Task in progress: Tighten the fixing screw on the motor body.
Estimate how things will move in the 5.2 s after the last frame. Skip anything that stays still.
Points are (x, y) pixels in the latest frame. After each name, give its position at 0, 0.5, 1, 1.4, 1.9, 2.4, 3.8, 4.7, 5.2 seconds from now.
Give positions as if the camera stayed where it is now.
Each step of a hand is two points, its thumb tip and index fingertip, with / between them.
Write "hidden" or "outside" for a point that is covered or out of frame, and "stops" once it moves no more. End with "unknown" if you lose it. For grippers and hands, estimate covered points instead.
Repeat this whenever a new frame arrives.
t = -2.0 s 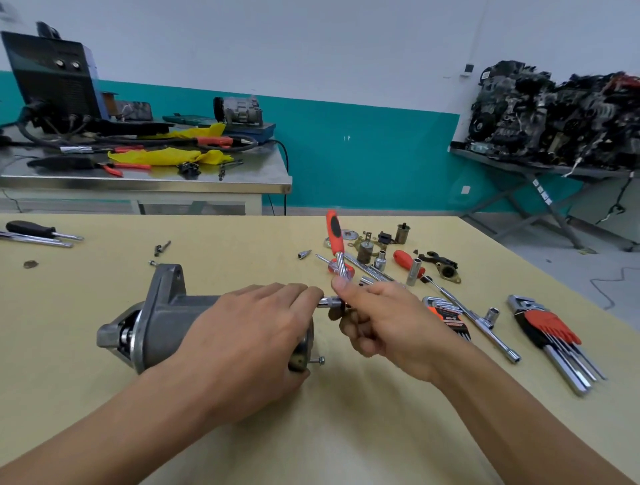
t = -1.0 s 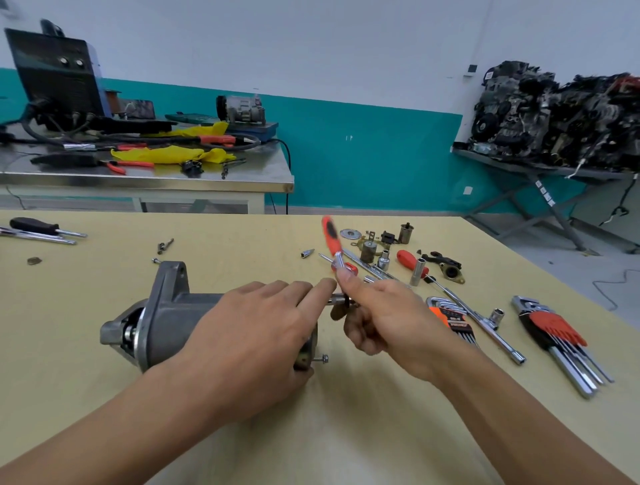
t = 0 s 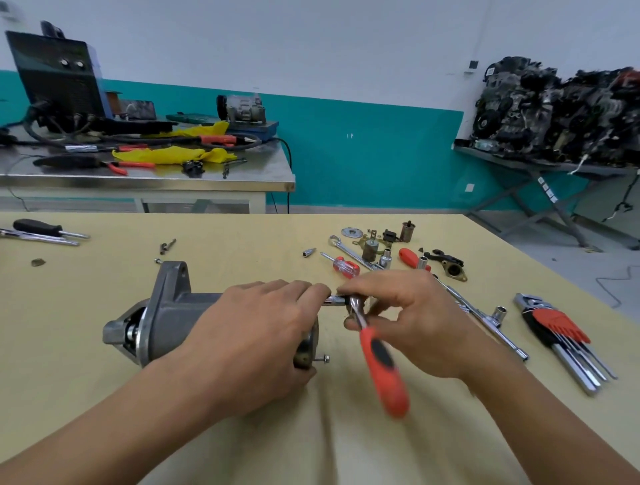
red-handled ratchet wrench: (372, 342) (369, 324) (366, 306) (349, 243) (332, 257) (343, 251) (360, 283) (341, 240) (332, 251)
left hand: (325, 357)/(331, 294) (317, 365)/(329, 297) (319, 364)/(326, 301) (316, 374)/(322, 298) (318, 364)/(338, 259) (311, 362)/(335, 276) (292, 377)/(320, 297) (304, 368)/(328, 285) (304, 366)/(322, 287)
right hand: (346, 318)/(330, 296) (338, 317)/(329, 303) (337, 314)/(330, 308) (334, 283)/(339, 316) (324, 270)/(343, 305) (329, 277)/(336, 312) (331, 308)/(321, 301) (325, 279)/(329, 305) (327, 270)/(330, 306)

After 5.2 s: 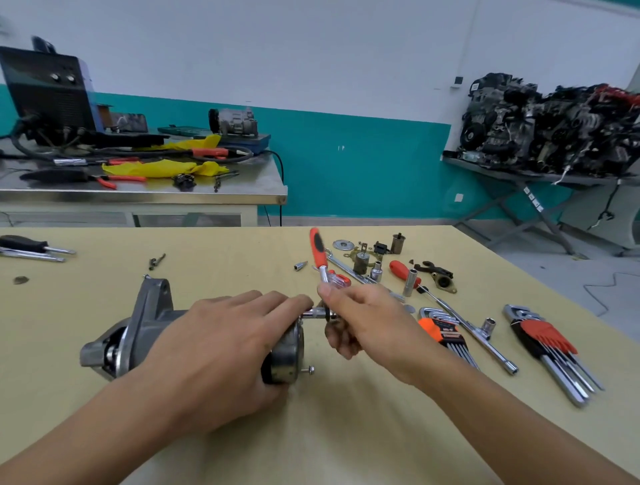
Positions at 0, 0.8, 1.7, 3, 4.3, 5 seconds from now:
red-handled ratchet wrench: (322, 267) (359, 333) (342, 266) (316, 272) (333, 252) (329, 260)
left hand: (295, 385)/(312, 303) (293, 381)/(312, 304) (300, 376)/(319, 294) (302, 373)/(320, 289) (297, 373)/(315, 295) (301, 370)/(309, 304)
right hand: (317, 286)/(320, 321) (317, 328)/(313, 318) (318, 316)/(317, 312) (312, 279)/(313, 315) (310, 309)/(305, 314) (315, 308)/(306, 308)

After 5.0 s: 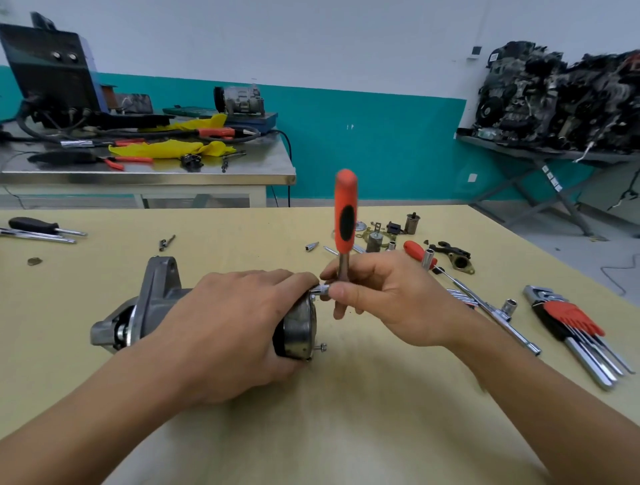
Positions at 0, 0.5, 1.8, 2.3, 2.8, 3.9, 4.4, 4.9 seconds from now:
red-handled ratchet wrench: (344, 238) (328, 254) (353, 232) (337, 228) (324, 255) (333, 220) (336, 222) (325, 241)
left hand: (317, 351)/(324, 284) (321, 353)/(327, 273) (315, 358)/(325, 280) (313, 359)/(322, 285) (312, 359)/(328, 272) (309, 357)/(318, 290) (307, 356)/(325, 280) (316, 357)/(330, 268)
right hand: (330, 288)/(320, 288) (327, 258)/(327, 294) (328, 285)/(324, 288) (328, 275)/(324, 287) (325, 262)/(327, 298) (323, 277)/(323, 287) (324, 275)/(314, 281) (323, 253)/(319, 291)

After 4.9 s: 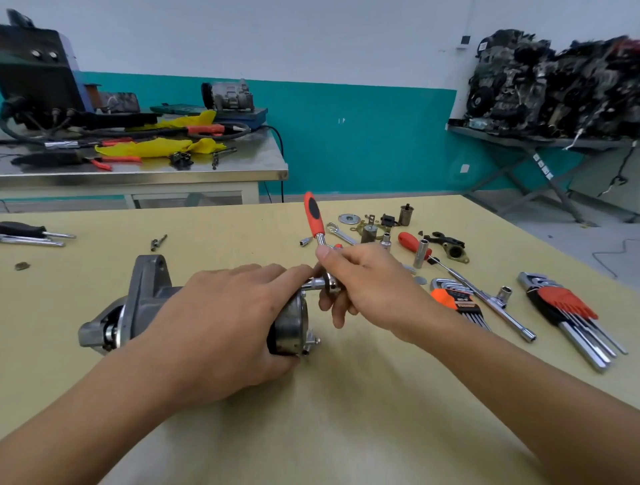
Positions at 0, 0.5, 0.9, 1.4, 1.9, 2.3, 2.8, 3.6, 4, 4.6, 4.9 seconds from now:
red-handled ratchet wrench: (319, 234) (352, 274) (322, 214) (317, 255) (321, 231) (317, 237) (319, 220) (338, 246) (309, 240) (313, 243) (351, 258)
left hand: (313, 350)/(324, 261) (308, 348)/(313, 272) (307, 351)/(315, 279) (302, 353)/(308, 283) (302, 354)/(305, 285) (299, 353)/(305, 283) (283, 365)/(282, 245) (203, 344)/(240, 234) (219, 364)/(230, 282) (307, 351)/(309, 275) (306, 347)/(308, 279)
right hand: (317, 246)/(314, 285) (328, 297)/(316, 281) (315, 273)/(312, 282) (315, 284)/(316, 285) (310, 260)/(308, 283) (312, 252)/(309, 285) (310, 251)/(308, 275) (308, 286)/(303, 287) (304, 246)/(306, 283) (307, 247)/(305, 290) (308, 294)/(301, 288)

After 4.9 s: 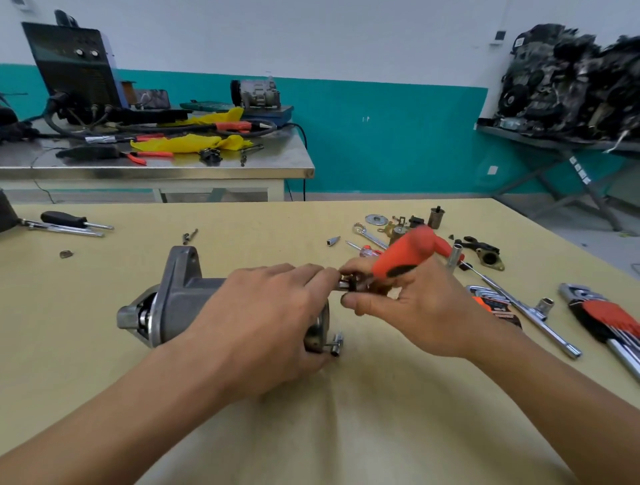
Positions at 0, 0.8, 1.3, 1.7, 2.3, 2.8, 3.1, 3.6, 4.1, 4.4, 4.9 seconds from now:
red-handled ratchet wrench: (390, 262) (355, 221) (353, 221) (338, 244) (348, 212) (352, 274) (350, 224) (351, 218) (346, 287) (336, 237) (336, 238)
left hand: (340, 350)/(342, 280) (302, 351)/(318, 293) (308, 344)/(322, 291) (317, 334)/(328, 277) (314, 334)/(324, 283) (311, 332)/(324, 282) (312, 338)/(321, 285) (310, 343)/(319, 289) (315, 329)/(324, 285) (319, 335)/(327, 275) (325, 330)/(328, 269)
right hand: (343, 296)/(339, 290) (336, 267)/(336, 288) (337, 276)/(336, 290) (339, 260)/(336, 289) (329, 274)/(333, 288) (335, 290)/(334, 295) (332, 262)/(334, 287) (332, 274)/(338, 287) (333, 289)/(330, 281) (333, 246)/(327, 281) (331, 243)/(328, 284)

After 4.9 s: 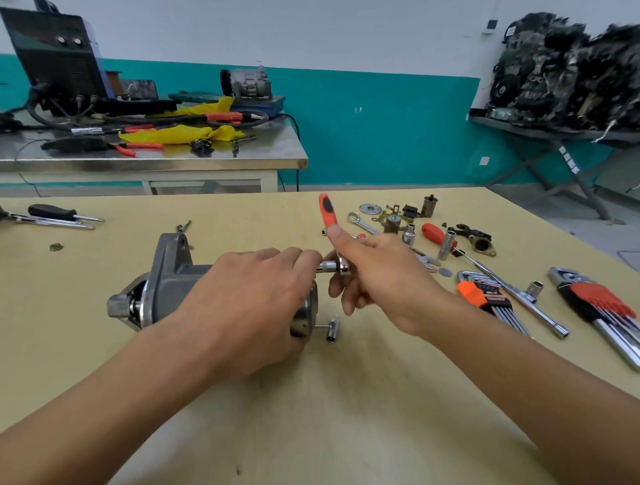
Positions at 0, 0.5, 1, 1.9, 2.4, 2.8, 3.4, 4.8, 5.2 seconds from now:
red-handled ratchet wrench: (331, 225) (348, 239) (338, 223) (359, 302) (352, 224) (341, 201) (431, 268) (411, 273) (360, 302)
grey and black starter motor: (210, 300) (209, 301) (209, 301) (217, 302) (217, 302) (217, 302) (234, 273) (241, 280) (202, 289)
left hand: (322, 316)/(324, 255) (314, 317)/(320, 263) (316, 316)/(327, 253) (265, 337)/(248, 290) (268, 335)/(244, 289) (269, 337)/(255, 282) (265, 309)/(266, 230) (275, 269)/(291, 244) (229, 278)/(255, 247)
right hand: (326, 229)/(324, 271) (335, 280)/(321, 259) (327, 265)/(332, 271) (312, 252)/(337, 276) (318, 250)/(335, 267) (325, 262)/(329, 276) (359, 238)/(354, 281) (343, 272)/(343, 309) (313, 310)/(308, 339)

